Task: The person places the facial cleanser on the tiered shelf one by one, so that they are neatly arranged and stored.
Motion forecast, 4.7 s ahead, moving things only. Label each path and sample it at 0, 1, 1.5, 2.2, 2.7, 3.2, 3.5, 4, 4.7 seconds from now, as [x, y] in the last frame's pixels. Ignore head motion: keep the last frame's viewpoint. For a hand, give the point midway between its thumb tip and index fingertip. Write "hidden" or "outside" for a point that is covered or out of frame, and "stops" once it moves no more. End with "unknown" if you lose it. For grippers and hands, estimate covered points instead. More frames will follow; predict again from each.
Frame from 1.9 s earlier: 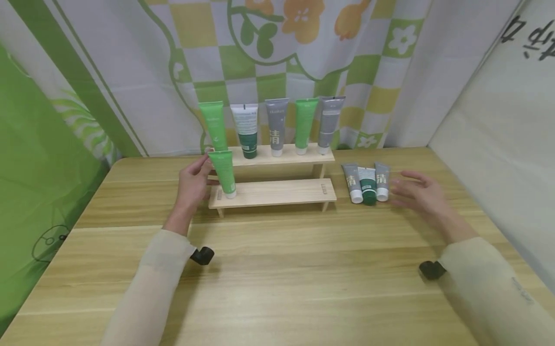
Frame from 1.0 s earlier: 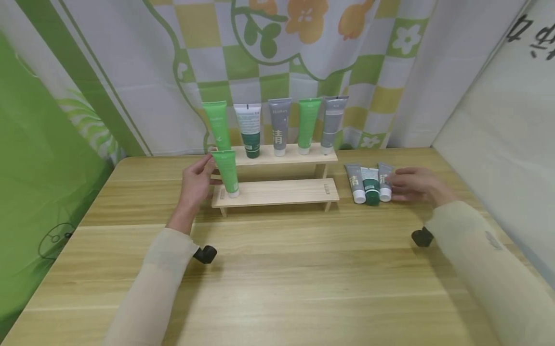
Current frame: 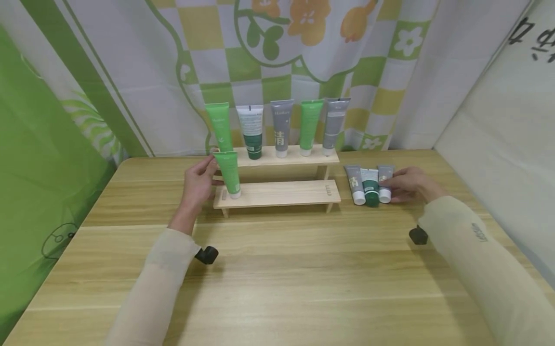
gray cleanser tube with white cap: [386, 184] [386, 186] [379, 189] [349, 188] [314, 183] [286, 177] [274, 176] [262, 172] [257, 170]
right hand: [386, 183] [389, 183] [381, 187] [352, 187] [320, 183] [292, 178] [280, 177] [269, 173] [264, 172]

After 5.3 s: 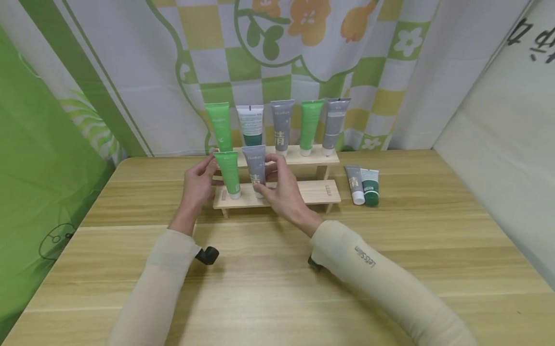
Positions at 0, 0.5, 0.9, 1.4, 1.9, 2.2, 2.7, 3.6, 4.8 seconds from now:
right hand: [264, 173] [267, 173] [267, 175] [267, 176] [270, 180] [283, 185] [311, 195] [370, 194] [383, 179]

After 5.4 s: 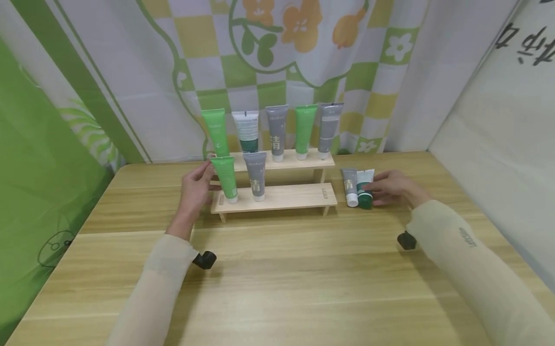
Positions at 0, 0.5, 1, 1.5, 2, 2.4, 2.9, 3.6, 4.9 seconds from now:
white and dark green cleanser tube: [365, 188] [364, 188] [365, 189] [368, 194] [369, 198] [362, 197] [343, 192] [310, 181] [289, 175]
right hand: [370, 185] [366, 186] [368, 187] [372, 190] [375, 193] [368, 193] [349, 190] [318, 181] [297, 175]

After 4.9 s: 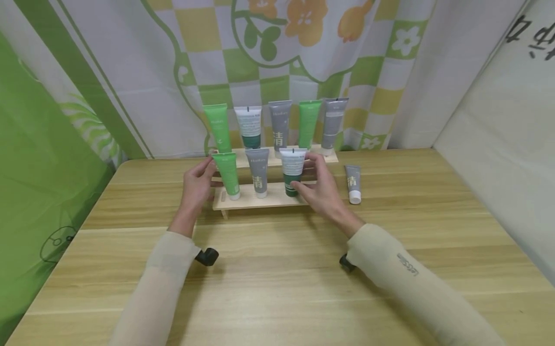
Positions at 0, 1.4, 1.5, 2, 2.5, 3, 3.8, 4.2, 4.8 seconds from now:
right hand: [300, 172] [308, 177] [311, 179] [342, 177] [366, 171] [366, 173] [357, 180] stops

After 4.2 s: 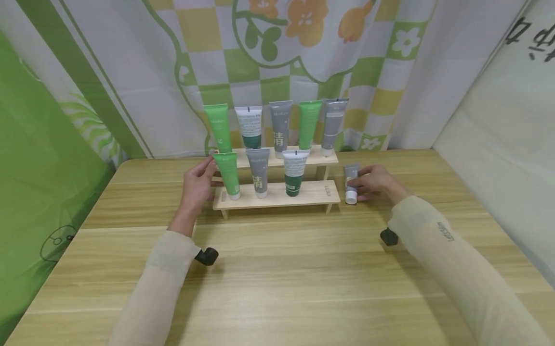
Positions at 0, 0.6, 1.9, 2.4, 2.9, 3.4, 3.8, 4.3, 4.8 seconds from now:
gray cleanser tube with white cap: [351, 184] [352, 185] [349, 176] [336, 170] [330, 169] stops
right hand: [355, 179] [356, 180] [356, 174] [343, 171] [337, 170] [334, 171] [334, 169] [335, 170] [344, 177]

